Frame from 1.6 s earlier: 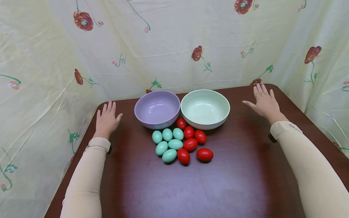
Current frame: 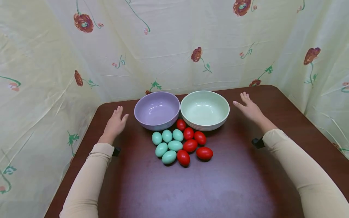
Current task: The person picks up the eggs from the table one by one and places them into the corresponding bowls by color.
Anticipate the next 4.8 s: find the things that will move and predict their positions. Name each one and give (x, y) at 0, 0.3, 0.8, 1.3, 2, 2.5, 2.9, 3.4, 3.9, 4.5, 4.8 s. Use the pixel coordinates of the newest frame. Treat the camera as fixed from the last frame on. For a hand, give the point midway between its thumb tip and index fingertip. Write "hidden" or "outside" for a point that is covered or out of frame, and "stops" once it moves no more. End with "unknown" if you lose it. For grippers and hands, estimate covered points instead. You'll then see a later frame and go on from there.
left hand: (122, 110) (124, 110) (127, 110) (128, 110) (129, 114) (128, 117) (128, 119) (131, 123) (135, 126) (140, 129) (145, 131)
right hand: (238, 96) (235, 97) (232, 99) (230, 101) (229, 104) stops

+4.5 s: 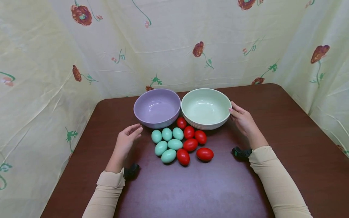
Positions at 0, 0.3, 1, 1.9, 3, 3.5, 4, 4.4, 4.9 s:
mint green egg: (156, 136) (156, 136) (156, 136) (157, 136) (156, 135) (155, 133) (156, 131) (157, 126) (156, 120)
left hand: (139, 126) (144, 129) (152, 132) (155, 134) (155, 134) (154, 131) (154, 129) (156, 124) (154, 117)

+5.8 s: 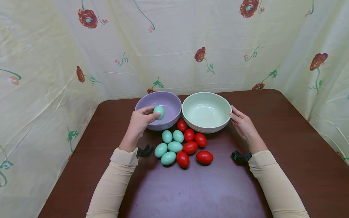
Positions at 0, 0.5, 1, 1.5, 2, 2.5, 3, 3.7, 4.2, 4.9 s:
mint green egg: (159, 113) (160, 109) (165, 108) (168, 108) (167, 107) (167, 109) (167, 110) (167, 111) stops
left hand: (157, 110) (159, 106) (164, 105) (167, 105) (166, 105) (166, 107) (166, 108) (167, 109) (167, 110) (164, 105)

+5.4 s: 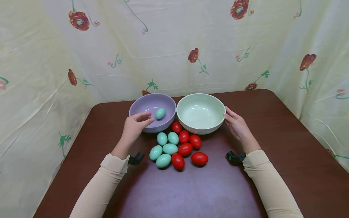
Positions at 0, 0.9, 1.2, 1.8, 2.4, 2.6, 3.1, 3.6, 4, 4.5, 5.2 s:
left hand: (151, 117) (147, 137) (147, 142) (151, 146) (154, 149) (154, 150) (155, 150) (155, 151) (155, 151) (154, 150) (152, 145)

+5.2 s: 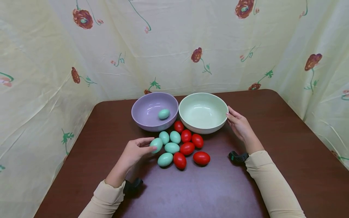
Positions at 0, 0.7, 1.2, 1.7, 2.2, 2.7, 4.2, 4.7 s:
mint green egg: (156, 145) (155, 130) (155, 119) (153, 114) (152, 110) (153, 106) (157, 106) (158, 107)
left hand: (155, 144) (154, 129) (153, 118) (151, 112) (151, 108) (150, 104) (156, 103) (157, 105)

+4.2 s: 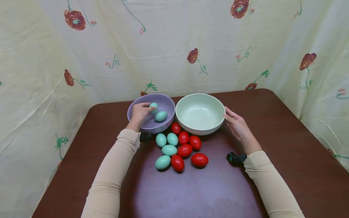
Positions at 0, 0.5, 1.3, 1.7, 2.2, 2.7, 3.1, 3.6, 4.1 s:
left hand: (152, 105) (153, 107) (153, 110) (153, 109) (153, 108) (155, 127) (153, 139) (153, 150) (157, 155)

